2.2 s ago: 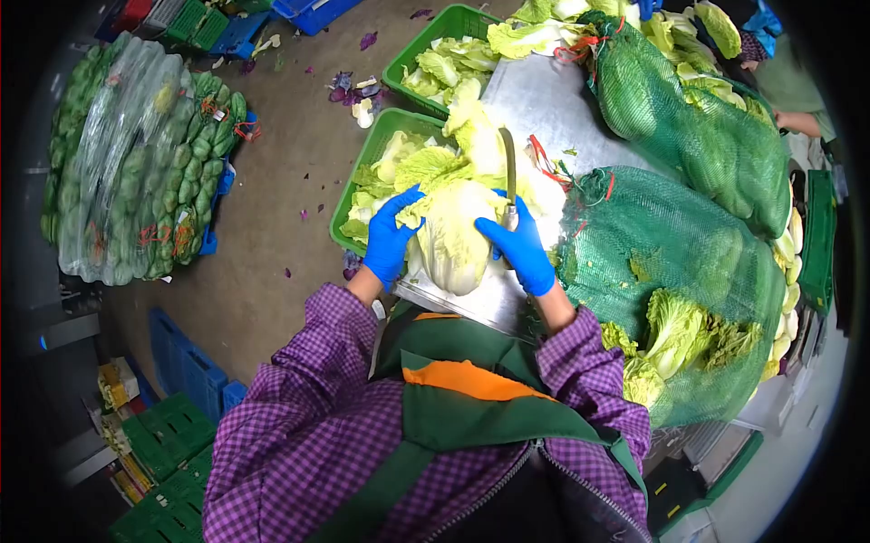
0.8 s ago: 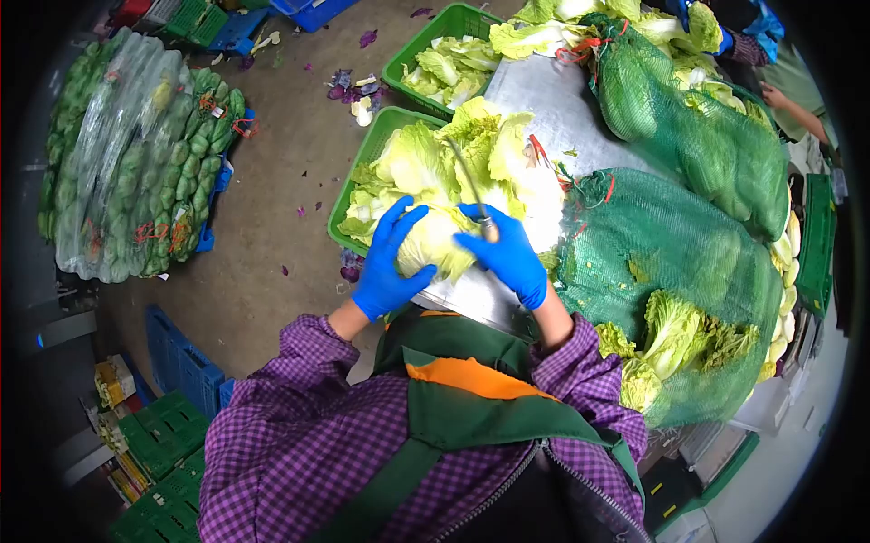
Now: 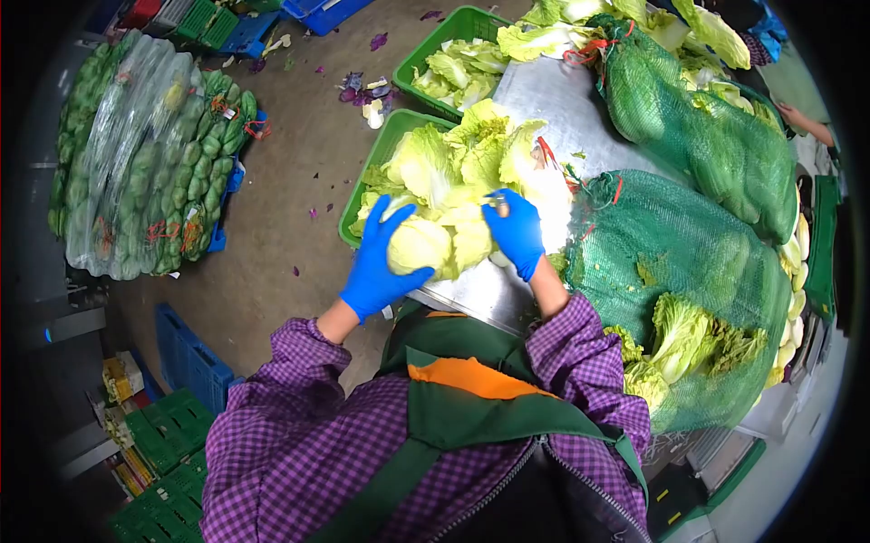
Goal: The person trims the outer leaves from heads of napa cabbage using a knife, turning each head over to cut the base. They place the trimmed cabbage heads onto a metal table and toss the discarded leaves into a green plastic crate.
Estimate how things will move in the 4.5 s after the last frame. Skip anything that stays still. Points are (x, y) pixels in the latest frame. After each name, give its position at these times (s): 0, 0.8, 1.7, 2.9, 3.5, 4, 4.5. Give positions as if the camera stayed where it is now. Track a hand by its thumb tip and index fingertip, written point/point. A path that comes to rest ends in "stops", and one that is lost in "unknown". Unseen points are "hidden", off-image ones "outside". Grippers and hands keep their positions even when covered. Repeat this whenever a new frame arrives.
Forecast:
curved knife with wooden handle: (500, 205) (545, 182) (525, 192) (489, 202) (550, 231) (571, 224) (572, 248)
napa cabbage head: (419, 246) (361, 180) (371, 196) (438, 210) (474, 222) (458, 241) (461, 225)
bunch of loose cabbage leaves: (478, 176) (486, 175) (465, 173) (395, 194) stops
left hand: (430, 272)/(412, 212) (303, 186)/(357, 157) (348, 187)/(397, 159) (407, 208)/(431, 191) (444, 226)/(460, 196) (465, 219)/(499, 211) (485, 230)/(496, 197)
right hand: (484, 206)/(490, 198) (522, 203)/(538, 187) (493, 214)/(493, 219) (452, 231)/(466, 225) (491, 260)/(512, 249) (527, 263)/(556, 216) (528, 261)/(557, 221)

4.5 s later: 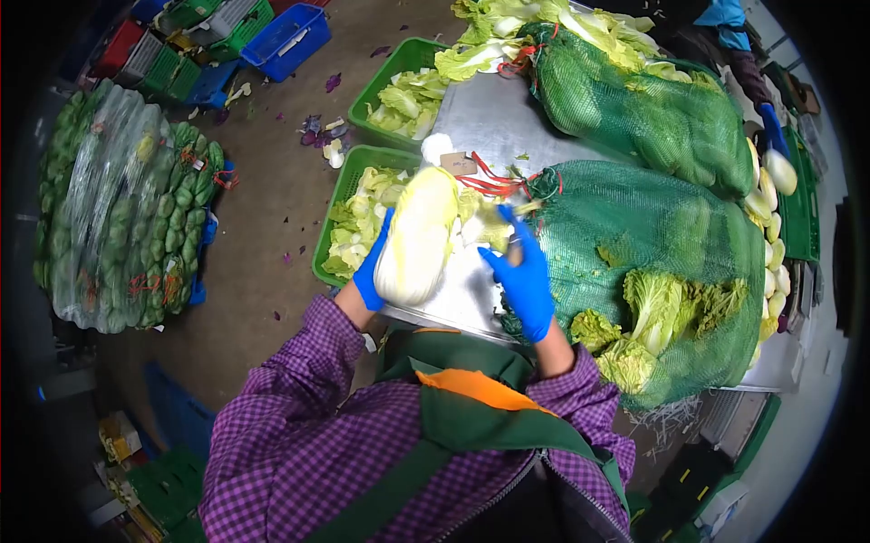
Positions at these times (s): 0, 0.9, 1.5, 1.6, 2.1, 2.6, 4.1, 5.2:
curved knife with wooden handle: (518, 233) (611, 243) (763, 397) (762, 386) (788, 341) (765, 376) (721, 284) (482, 248)
napa cabbage head: (417, 236) (517, 181) (771, 365) (771, 363) (775, 312) (775, 312) (775, 312) hidden
large napa cabbage head: hidden hidden hidden hidden (699, 223) (678, 218) (608, 237) (447, 227)
left hand: (433, 230)/(442, 202) (529, 198)/(538, 181) (653, 239)/(648, 236) (650, 221)/(647, 227) (694, 189)/(688, 189) (681, 186)/(676, 186) (607, 189)/(620, 198) (448, 256)/(431, 189)
right hand: (477, 251)/(500, 213) (576, 271)/(581, 230) (775, 384)/(769, 388) (775, 373)/(771, 376) (780, 333)/(781, 330) (763, 362)/(763, 360) (701, 285)/(698, 274) (476, 272)/(479, 260)

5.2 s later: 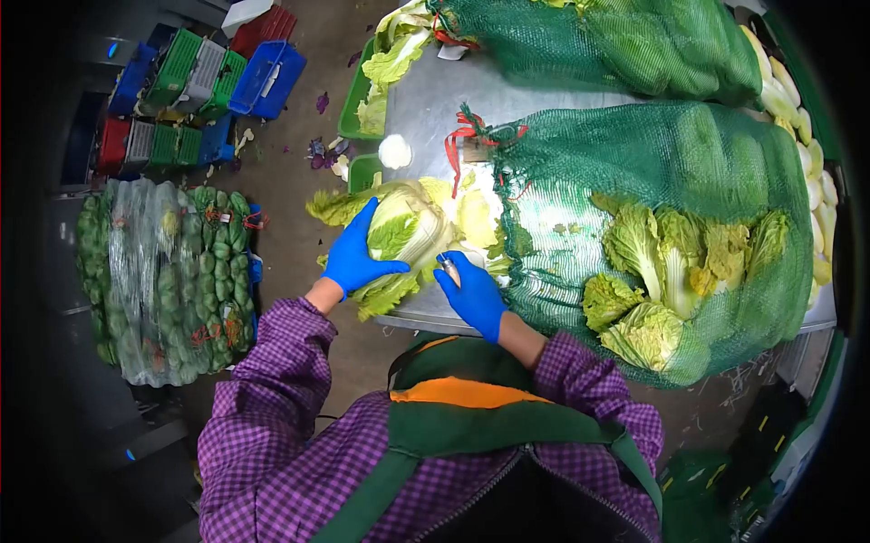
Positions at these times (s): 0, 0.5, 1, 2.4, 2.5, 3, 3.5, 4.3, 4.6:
curved knife with wooden handle: (442, 244) (428, 219) (431, 217) (435, 225) (435, 222) (414, 182) (419, 189) (463, 209) (519, 208)
large napa cabbage head: (401, 233) (398, 228) (397, 225) (389, 228) (386, 231) (379, 218) (380, 231) (350, 252) (357, 260)
bunch of outer cabbage leaves: hidden hidden hidden hidden hidden hidden (373, 163) (414, 206) (457, 207)
left hand: (406, 263)/(376, 202) (402, 260)/(376, 201) (400, 252)/(375, 196) (385, 251)/(371, 195) (376, 250)/(364, 195) (346, 265)/(331, 203) (341, 236)/(342, 208) (342, 284)/(313, 242) (332, 280)/(336, 257)
right hand: (438, 272)/(444, 257) (435, 247)/(443, 242) (441, 242)/(446, 241) (444, 248)/(451, 246) (439, 248)/(449, 246) (389, 214)/(414, 225) (396, 222)/(417, 210) (451, 239)/(456, 226) (509, 234)/(514, 213)

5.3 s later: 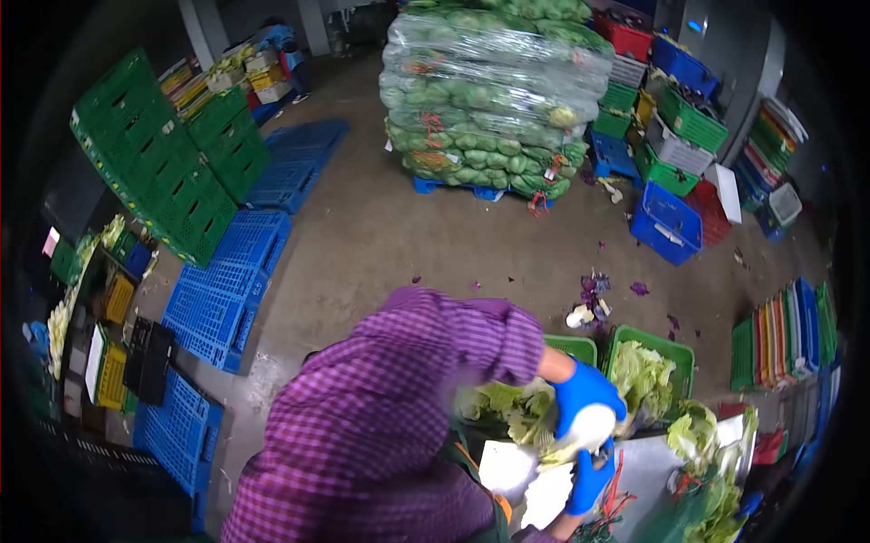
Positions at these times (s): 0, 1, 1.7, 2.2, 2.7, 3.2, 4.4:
curved knife with wooden handle: (601, 455) (551, 505) (562, 492) (529, 503) (597, 534) outside (565, 527)
large napa cabbage head: (585, 424) (579, 485) (584, 485) (584, 485) (596, 512) (557, 488) (574, 428)
pile of pale cabbage leaves: hidden hidden hidden hidden hidden (589, 528) (587, 490)
left hand: (553, 435)/(618, 421) (552, 484)/(605, 477) (561, 493)/(605, 475) (567, 492)/(606, 474) (591, 512)/(626, 492) (576, 464)/(584, 461) (557, 419)/(561, 421)
right hand: (583, 453)/(602, 433) (534, 505)/(533, 506) (545, 500)/(538, 498) (509, 507)/(498, 505) (601, 530)/(601, 516) outside (564, 512)/(560, 512)

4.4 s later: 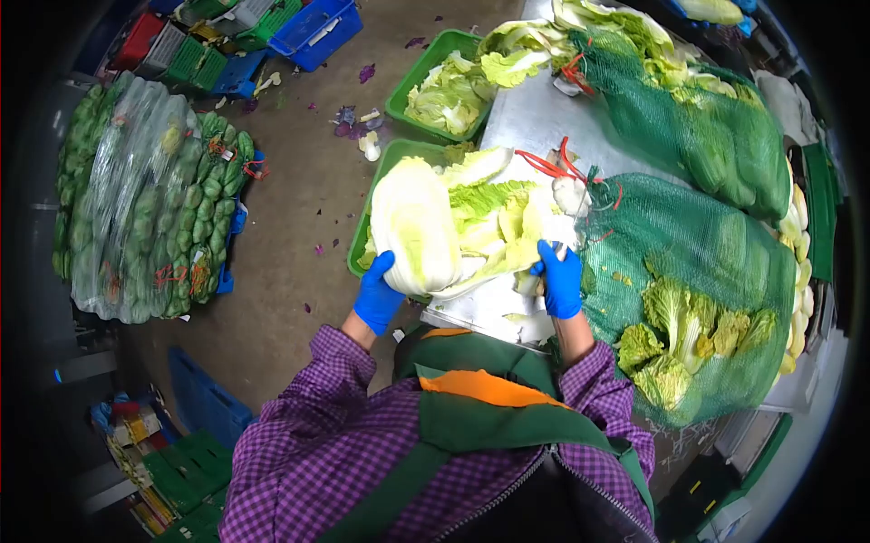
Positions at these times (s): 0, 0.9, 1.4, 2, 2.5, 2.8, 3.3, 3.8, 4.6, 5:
curved knife with wooden handle: (563, 246) (544, 216) (525, 238) (535, 239) (553, 228) (541, 262) (566, 251) (522, 248) (526, 259) (544, 277)
large napa cabbage head: (415, 227) (445, 236) (445, 247) (473, 252) (412, 277) (479, 287) (476, 294) (469, 256) (471, 259) (418, 227)
pile of pale cabbage leaves: (500, 228) (505, 206) (505, 206) (505, 206) (505, 206) (505, 206) (505, 206) (505, 206) (505, 206) (503, 231)
left hand: (388, 255)/(408, 238) (387, 248)/(427, 238) (371, 246)/(445, 238) (442, 275)/(451, 240) (406, 258)/(454, 255) (430, 275)/(470, 279) (430, 288)/(454, 284) (447, 287)/(456, 257) (457, 288)/(450, 254) (412, 247)/(428, 222)
right hand: (539, 244)/(540, 247) (517, 223)/(526, 211) (500, 259)/(494, 245) (489, 273)/(503, 268) (517, 245)/(523, 254) (525, 254)/(528, 246) (539, 251)/(534, 247) (494, 275)/(502, 261) (500, 279)/(505, 273) (537, 271)/(525, 268)

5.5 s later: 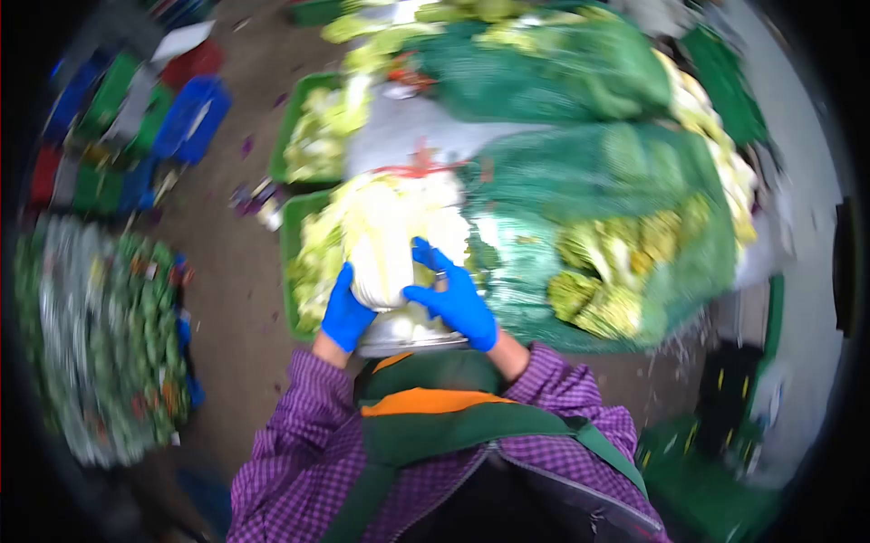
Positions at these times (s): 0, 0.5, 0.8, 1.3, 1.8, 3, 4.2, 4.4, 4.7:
curved knife with wooden handle: (440, 276) (677, 317) (746, 284) (743, 227) (690, 220) (400, 255) (403, 234) (418, 255) (428, 242)
large napa cabbage head: (379, 244) (696, 251) (759, 250) (749, 200) (749, 200) hidden hidden hidden hidden
leafy napa cabbage head: hidden (618, 158) (618, 158) (621, 158) (530, 260) (365, 251) (364, 247) (370, 256) (392, 289)
left hand: (345, 264)/(373, 248) (594, 253)/(592, 243) (574, 202)/(568, 176) (622, 145)/(611, 157) (530, 239)/(522, 220) (373, 274)/(353, 219) (371, 275)/(346, 213) (365, 286)/(359, 251) (296, 278)/(296, 265)
right hand: (413, 286)/(424, 244) (710, 290)/(696, 277) (766, 264)/(760, 261) (748, 207)/(746, 198) (686, 247)/(687, 220) (405, 273)/(407, 273) (381, 262)/(383, 213) (399, 279)/(400, 239) (419, 262)/(420, 261)

